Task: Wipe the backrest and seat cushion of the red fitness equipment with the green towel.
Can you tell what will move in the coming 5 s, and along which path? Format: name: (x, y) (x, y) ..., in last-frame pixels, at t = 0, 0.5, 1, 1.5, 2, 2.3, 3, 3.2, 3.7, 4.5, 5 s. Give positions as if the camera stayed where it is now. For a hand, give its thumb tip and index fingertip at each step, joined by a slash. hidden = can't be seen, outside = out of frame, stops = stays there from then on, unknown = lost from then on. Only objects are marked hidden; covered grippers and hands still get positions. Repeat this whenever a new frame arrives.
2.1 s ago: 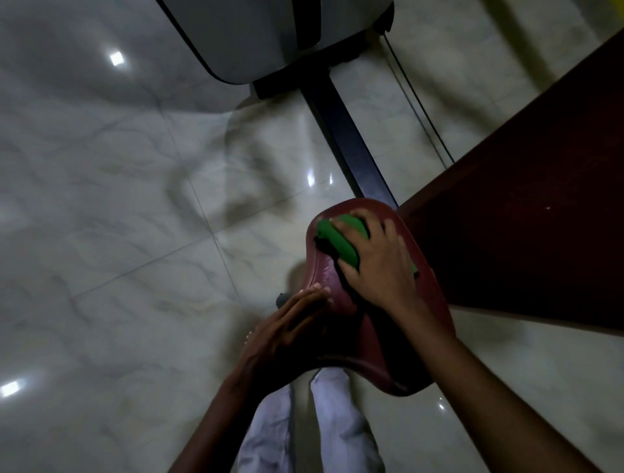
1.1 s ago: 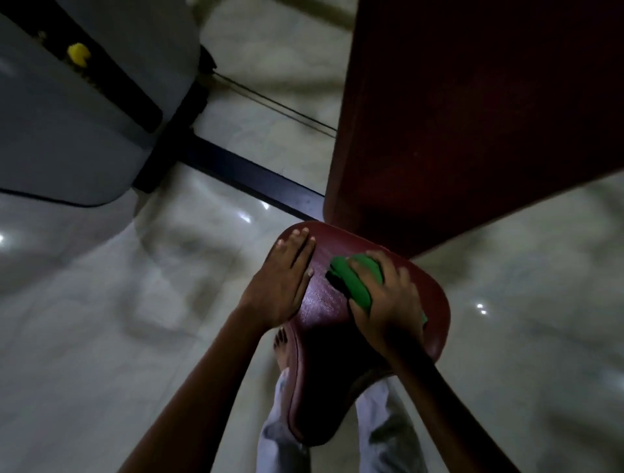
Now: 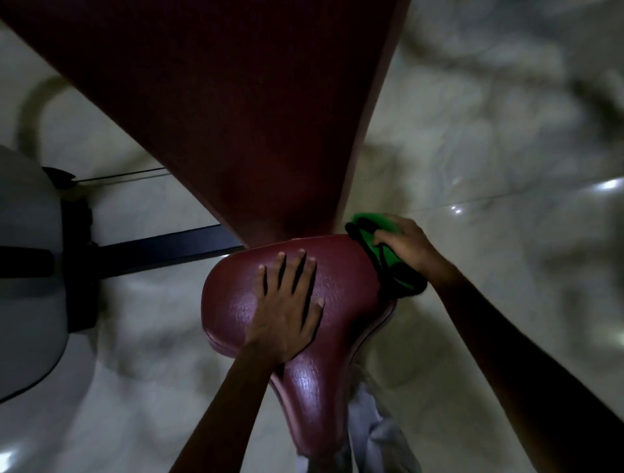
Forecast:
green towel: (384, 253) (388, 257) (393, 288) (371, 369) (361, 446) (356, 424) (332, 466) (325, 462) (369, 316) (349, 272) (302, 253)
left hand: (321, 297)/(310, 261) (331, 300)/(336, 264) (330, 303)/(342, 270) (336, 317)/(359, 290) (337, 317)/(360, 290) (336, 317)/(358, 290) (336, 322)/(356, 289) (337, 323)/(356, 289) (323, 315)/(326, 274) (309, 302)/(297, 270) (322, 328)/(304, 303)
right hand: (377, 243)/(368, 231) (370, 235)/(367, 232) (394, 269)/(395, 263) (381, 342)/(393, 339) (356, 396)/(364, 380) (358, 390)/(367, 372) (354, 460)/(367, 449) (348, 457)/(364, 448) (367, 303)/(390, 278) (338, 278)/(348, 250) (284, 261)/(266, 237)

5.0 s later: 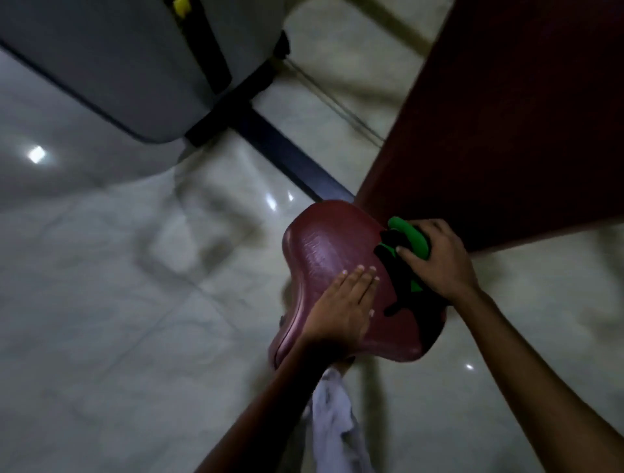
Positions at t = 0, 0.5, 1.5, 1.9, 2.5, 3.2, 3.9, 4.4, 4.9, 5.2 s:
green towel: (409, 257) (381, 241) (316, 203) (309, 223) (298, 206) (296, 243) (317, 292) (375, 268) (484, 222) hidden
left hand: (367, 312)/(367, 286) (359, 311)/(356, 278) (333, 340)/(321, 312) unknown
right hand: (393, 248)/(399, 222) (370, 249)/(373, 210) (295, 201)/(296, 187) (260, 238)/(270, 229) (264, 268)/(264, 250) (278, 266)/(280, 248) (272, 322)/(284, 302) unknown

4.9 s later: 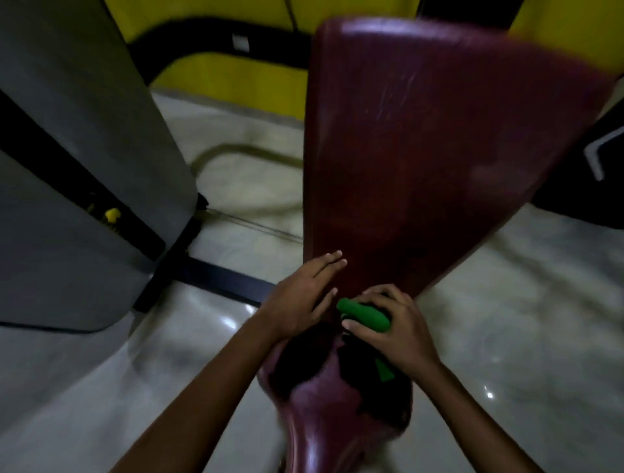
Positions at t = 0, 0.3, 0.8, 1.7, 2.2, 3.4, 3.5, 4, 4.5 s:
green towel: (369, 322) (479, 177) outside outside outside outside outside outside outside
left hand: (336, 287)/(343, 259) (403, 174)/(411, 131) outside outside outside outside outside outside outside
right hand: (342, 324)/(351, 302) (450, 165)/(458, 139) outside outside outside outside outside outside outside

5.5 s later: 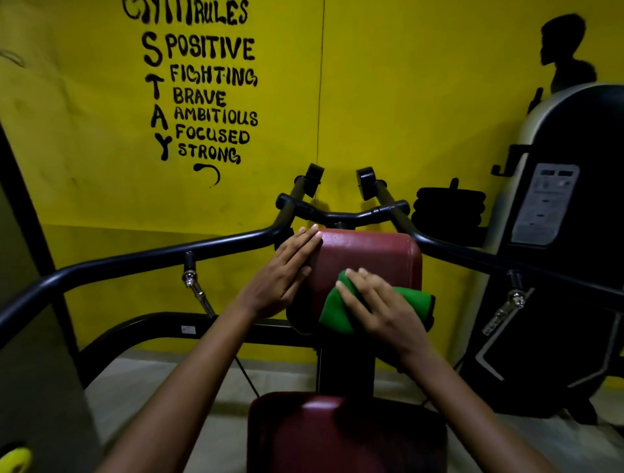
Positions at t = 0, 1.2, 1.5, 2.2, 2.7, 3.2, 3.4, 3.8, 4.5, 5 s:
green towel: (372, 307) (361, 312) (359, 283) (326, 308) (322, 262) (324, 236) (307, 290) (315, 400) (354, 424) outside
left hand: (310, 264)/(316, 232) (311, 243)/(324, 225) (298, 317)/(290, 280) (287, 408)/(288, 390) (286, 411)/(283, 388) (285, 417)/(280, 395) (287, 420)/(279, 388) (279, 429)/(264, 386) (283, 432)/(269, 387) (284, 428)/(271, 387)
right hand: (359, 299)/(347, 271) (344, 314)/(327, 289) (350, 291)/(336, 251) (304, 317)/(289, 291) (280, 282)/(284, 270) (273, 264)/(283, 251) (268, 324)/(276, 319) (314, 439)/(301, 391) outside/(322, 405) outside/(379, 461)

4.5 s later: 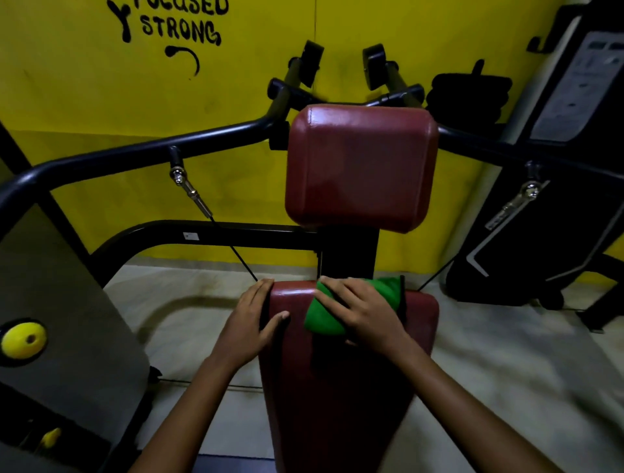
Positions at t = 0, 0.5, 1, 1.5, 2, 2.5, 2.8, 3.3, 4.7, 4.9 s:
green towel: (353, 304) (409, 349) (391, 347) (367, 319) (331, 325) (302, 352) (311, 355) (323, 390) (381, 402) (378, 430)
left hand: (287, 311)/(272, 276) (288, 309)/(274, 276) (295, 297)/(303, 276) (292, 296)/(304, 275) (283, 287)/(300, 273) (283, 290)/(301, 275) (288, 302)/(303, 277) (302, 313)/(314, 284) (329, 334)/(340, 305) (326, 349)/(336, 319)
right hand: (346, 342)/(323, 290) (388, 363)/(374, 333) (369, 358)/(356, 322) (342, 342)/(339, 301) (314, 346)/(304, 302) (282, 364)/(269, 345) (292, 354)/(280, 336) (309, 387)/(297, 369) (359, 411)/(346, 393) (362, 427)/(342, 415)

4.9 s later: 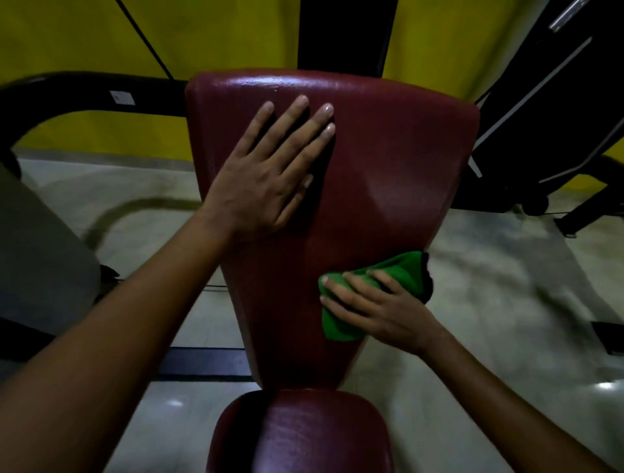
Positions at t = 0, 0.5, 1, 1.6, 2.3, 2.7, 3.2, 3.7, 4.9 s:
green towel: (375, 291) (376, 299) (358, 308) (327, 286) (281, 270) (284, 279) (284, 295) (289, 317) (339, 361)
left hand: (308, 175)/(324, 124) (284, 230)/(303, 191) (271, 280)/(284, 235) (258, 353)/(260, 307) (258, 400)/(248, 364) (263, 422)/(255, 398) stops
right hand: (353, 290)/(328, 275) (356, 306)/(328, 294) (336, 304)/(309, 290) (302, 277)/(284, 257) (255, 271)/(235, 251) (258, 282)/(240, 265) (257, 304)/(239, 290) (265, 321)/(248, 306) (321, 371)/(306, 364)

